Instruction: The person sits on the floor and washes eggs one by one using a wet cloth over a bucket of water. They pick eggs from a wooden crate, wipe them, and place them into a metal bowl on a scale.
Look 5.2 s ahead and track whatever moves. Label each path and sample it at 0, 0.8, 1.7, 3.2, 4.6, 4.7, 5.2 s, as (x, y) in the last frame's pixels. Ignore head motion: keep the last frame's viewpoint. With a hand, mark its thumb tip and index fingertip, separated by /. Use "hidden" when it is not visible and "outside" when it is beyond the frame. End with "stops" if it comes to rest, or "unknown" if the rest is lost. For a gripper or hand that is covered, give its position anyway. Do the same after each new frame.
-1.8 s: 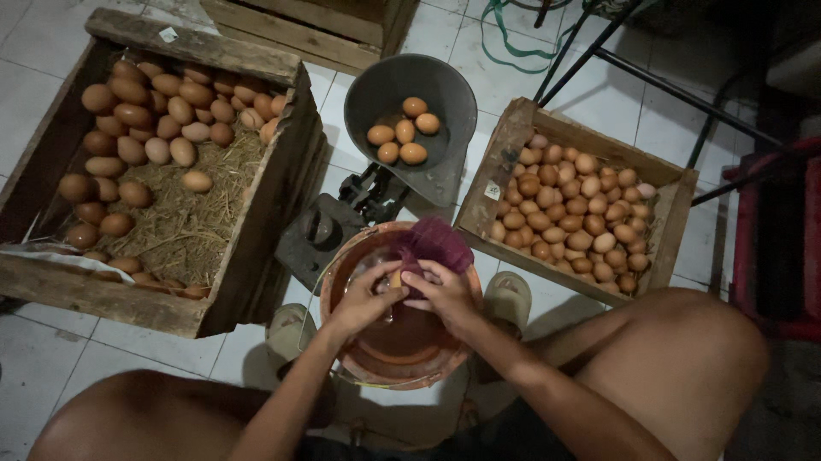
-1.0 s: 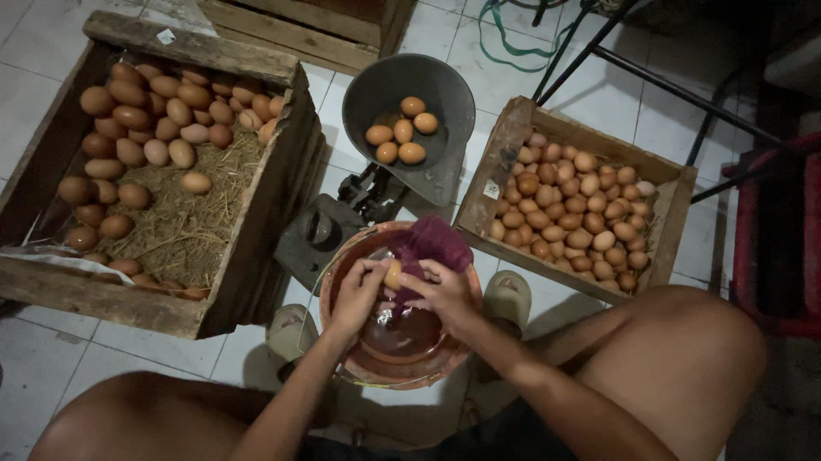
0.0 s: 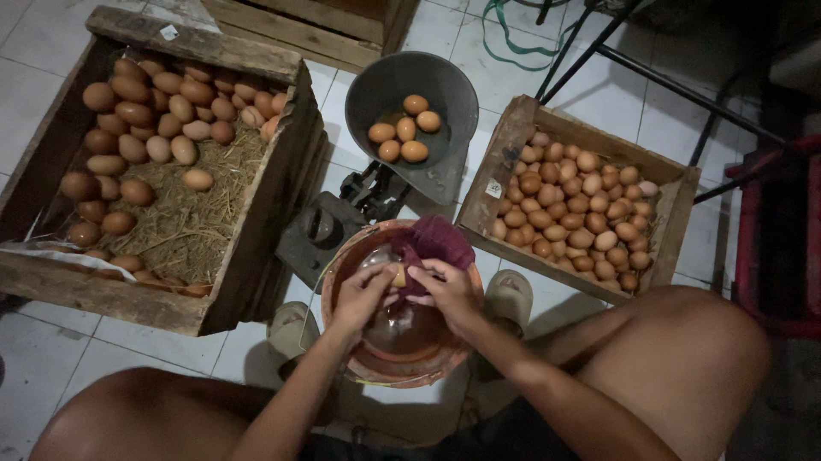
light brown egg: (398, 274) (389, 298) (403, 289) hidden hidden (386, 295) (389, 291)
left hand: (396, 266)/(392, 265) (402, 293)/(392, 289) (404, 284)/(405, 277) (395, 279)/(397, 294) (390, 277)/(391, 274) stops
right hand: (406, 268)/(409, 263) (394, 291)/(417, 278) (418, 288)/(408, 271) (411, 289)/(404, 276) (405, 288)/(403, 266) (407, 283)/(406, 267) (399, 300)/(398, 270)

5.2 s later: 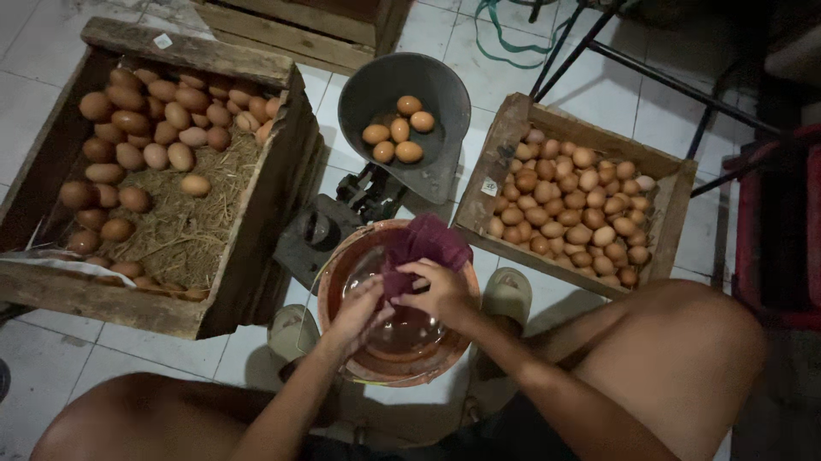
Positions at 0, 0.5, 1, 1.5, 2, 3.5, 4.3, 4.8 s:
light brown egg: (385, 291) (388, 286) (399, 243) (419, 137) hidden (424, 145) stops
left hand: (387, 282)/(391, 277) (399, 288)/(394, 276) (408, 249)/(403, 218) (426, 142)/(422, 126) (424, 136)/(421, 132) (382, 324)/(372, 312) (370, 321)/(372, 322) (397, 306)/(394, 293)
right hand: (396, 300)/(394, 271) (391, 323)/(394, 265) (396, 269)/(396, 226) (419, 157)/(419, 129) (430, 148)/(427, 130) (399, 298)/(394, 290) (404, 299)/(402, 278) (407, 289)/(411, 274)

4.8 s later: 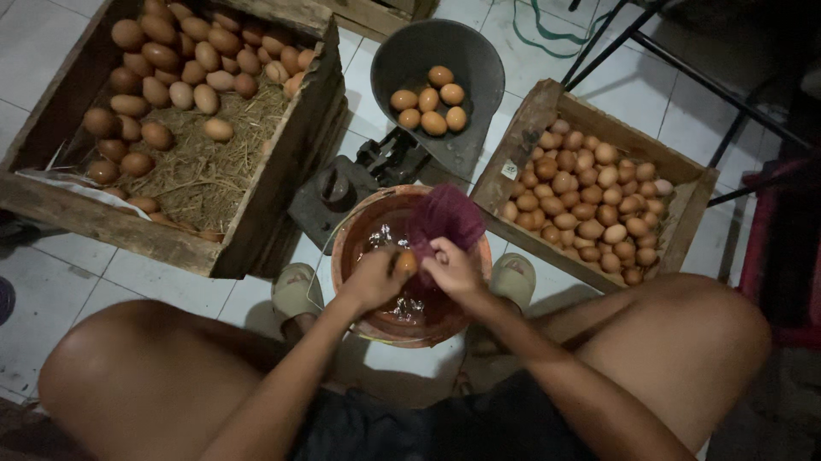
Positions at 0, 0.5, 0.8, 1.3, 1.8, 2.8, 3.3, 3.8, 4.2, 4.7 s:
brown egg: (405, 264) hidden hidden hidden (396, 239) (396, 252) stops
left hand: (409, 274)/(407, 262) (420, 275)/(417, 250) (416, 273)/(411, 242) (411, 260)/(411, 234) (405, 242)/(400, 230) (394, 237)/(405, 227) (413, 252)/(403, 229) (396, 233)/(394, 226) (410, 265)/(407, 233) (396, 236)/(399, 235)
right hand: (420, 261)/(425, 247) (413, 254)/(426, 235) (409, 243)/(420, 234) (416, 244)/(420, 240) (420, 241)/(424, 243) (416, 239)/(418, 236) (422, 237)/(423, 239) (412, 243)/(416, 237) stops

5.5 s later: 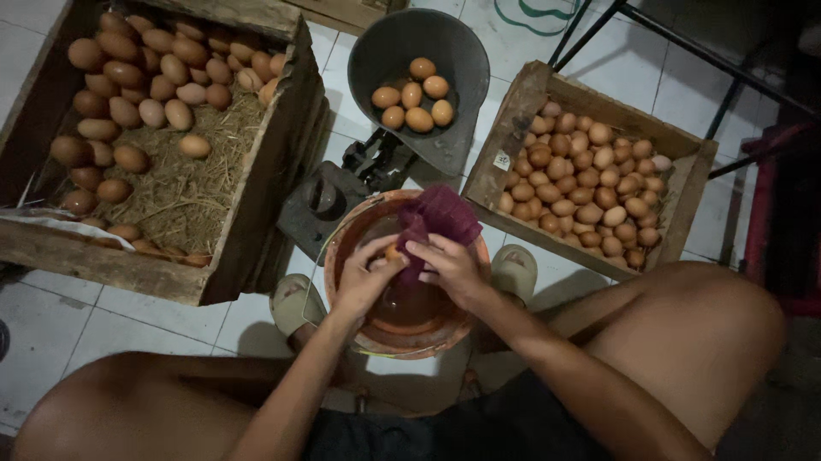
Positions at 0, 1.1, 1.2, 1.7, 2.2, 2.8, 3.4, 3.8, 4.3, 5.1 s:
left hand: (412, 265)/(400, 240) (408, 268)/(395, 236) (409, 264)/(397, 233) (407, 258)/(399, 234) (410, 260)/(397, 238) (419, 270)/(403, 236) (397, 248)/(403, 240) (402, 249)/(398, 240) (408, 259)/(395, 243) (410, 255)/(401, 233)

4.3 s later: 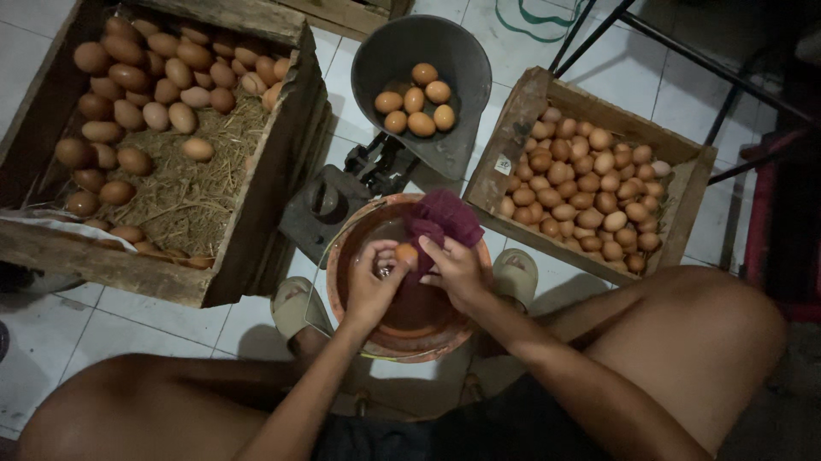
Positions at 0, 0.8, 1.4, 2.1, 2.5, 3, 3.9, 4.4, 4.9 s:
purple cloth: (440, 227) (438, 226) (439, 227) (438, 227) (438, 229) (440, 205) stops
brown egg: (405, 255) (405, 255) (400, 251) (401, 254) (389, 250) (400, 237) (413, 79) (407, 65) (404, 69)
left hand: (409, 261)/(397, 246) (412, 257)/(403, 236) (406, 251)/(399, 244) (409, 259)/(405, 234) (395, 251)/(383, 236) (408, 244)/(396, 219) (412, 88)/(406, 66) (412, 83)/(408, 67) (411, 89)/(404, 80)
right hand: (424, 241)/(423, 241) (415, 239)/(415, 237) (414, 241)/(417, 235) (416, 242)/(419, 239) (413, 269)/(424, 261) (403, 251)/(400, 220) (412, 97)/(415, 67) (410, 81)/(409, 51) (408, 98)/(397, 67)

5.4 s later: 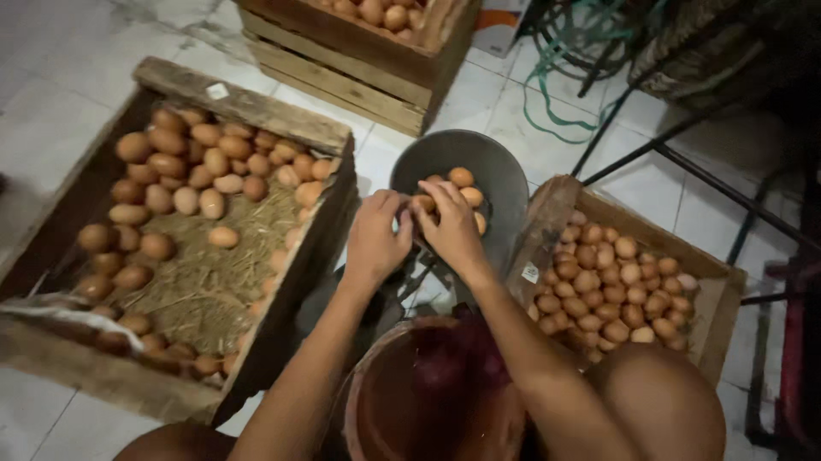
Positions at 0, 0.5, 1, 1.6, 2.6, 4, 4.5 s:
pale tan egg: (223, 237) (222, 238) (220, 240) (232, 241) (343, 311) (428, 394) (427, 391)
brown egg: (156, 246) (156, 246) hidden hidden (295, 332) hidden hidden
left hand: (408, 214)/(411, 204) (224, 269)/(215, 248) (181, 263)/(157, 241) (159, 253)/(163, 246) (308, 359)/(296, 312) (414, 413)/(414, 392) (421, 418)/(418, 389)
right hand: (418, 207)/(418, 184) (263, 252)/(257, 226) (196, 258)/(186, 235) (204, 243)/(207, 230) (326, 361)/(316, 316) (425, 415)/(424, 390) (422, 408)/(429, 394)

